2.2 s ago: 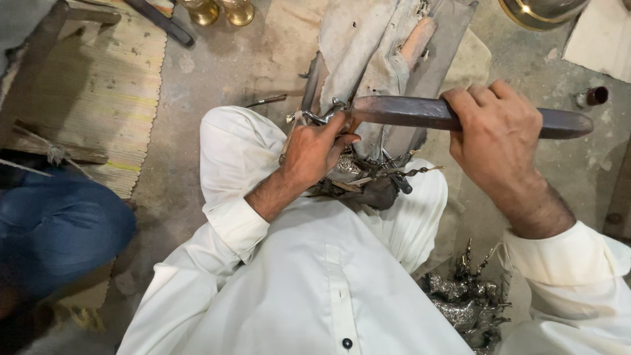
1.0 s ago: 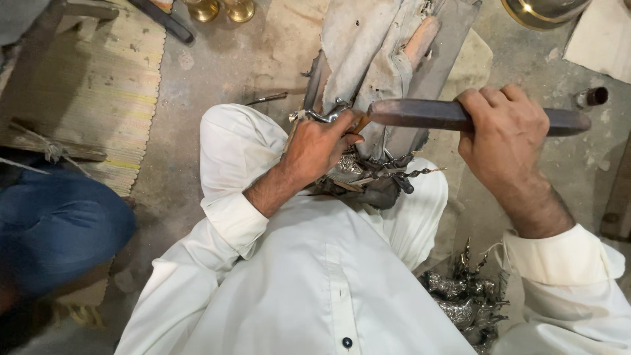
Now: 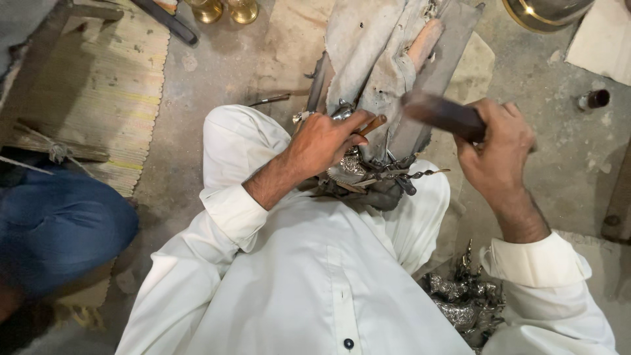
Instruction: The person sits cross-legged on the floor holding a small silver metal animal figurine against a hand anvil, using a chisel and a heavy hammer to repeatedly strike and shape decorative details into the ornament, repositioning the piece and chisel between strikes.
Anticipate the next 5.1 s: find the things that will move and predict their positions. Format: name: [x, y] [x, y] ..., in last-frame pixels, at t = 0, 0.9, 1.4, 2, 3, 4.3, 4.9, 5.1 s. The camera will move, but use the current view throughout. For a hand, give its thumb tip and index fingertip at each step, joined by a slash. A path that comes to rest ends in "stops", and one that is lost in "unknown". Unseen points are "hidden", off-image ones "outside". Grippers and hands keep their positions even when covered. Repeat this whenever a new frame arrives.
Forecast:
dark flat bar hammer: [467, 122] [467, 132] [495, 123] [472, 143] [486, 139] [490, 127] [482, 132] [476, 136]
small brown chisel: [364, 130] [371, 132] [376, 134] [377, 136] [382, 138] stops
left hand: [367, 143]/[369, 116] [371, 143]/[379, 119] [370, 144]/[384, 122] [371, 149]/[386, 126] [373, 153]/[394, 131] [372, 154]/[395, 128] [376, 157]/[400, 132] [375, 156]/[400, 132]
right hand: [460, 128]/[468, 119] [462, 134]/[468, 129] [469, 133]/[486, 119] [471, 146]/[470, 138] [464, 140]/[480, 142] [460, 138]/[474, 131] [462, 131]/[480, 123] [465, 142]/[477, 126]

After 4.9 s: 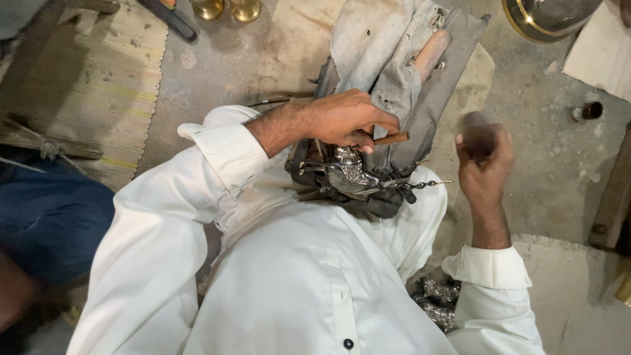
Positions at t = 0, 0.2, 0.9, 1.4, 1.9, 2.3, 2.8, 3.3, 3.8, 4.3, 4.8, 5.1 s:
dark flat bar hammer: [478, 138] [472, 142] [464, 155] [455, 188] [445, 211] [446, 203] [445, 209] [491, 214] [495, 131] [492, 108] [504, 112] [510, 108]
small brown chisel: [381, 141] [381, 142] [383, 120] [345, 91] [302, 101] [364, 64] [361, 53] [322, 82] [358, 121] hidden hidden hidden
silver horned animal figurine: [347, 165] [347, 165] [347, 165] [346, 158] [337, 163] [357, 138] [357, 135] [362, 148] stops
left hand: [373, 160]/[398, 135] [372, 159]/[398, 136] [376, 134]/[399, 109] [353, 103]/[355, 80] [315, 102]/[303, 85] [386, 47]/[377, 13] [384, 46]/[373, 16] [336, 89]/[324, 63] [368, 131]/[360, 110] [366, 126]/[360, 110] [370, 129]/[364, 110] [372, 128]/[365, 107]
right hand: [459, 136]/[477, 129] [461, 148]/[473, 132] [461, 160]/[461, 145] [417, 184]/[433, 178] [403, 198]/[414, 192] [410, 174]/[422, 175] [405, 181]/[420, 177] [466, 198]/[468, 201] [467, 157]/[484, 139] [483, 96]/[473, 90] [515, 113]/[505, 106] [520, 117]/[511, 108]

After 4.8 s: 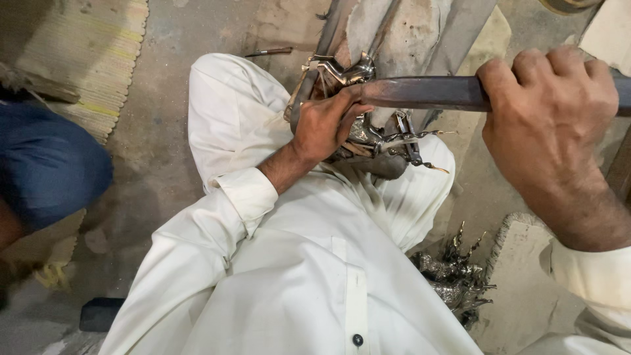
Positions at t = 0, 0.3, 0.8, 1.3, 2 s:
dark flat bar hammer: [508, 95] [515, 90] [515, 85] [538, 79] [518, 99]
left hand: [369, 105]/[365, 84] [371, 105]/[366, 82] [360, 107]/[368, 83] [357, 110]/[370, 86] [362, 111]/[372, 87]
right hand: [518, 97]/[510, 88] [523, 100]/[515, 90] [528, 96]/[517, 88] [539, 108]/[525, 102] [528, 111]/[517, 102]

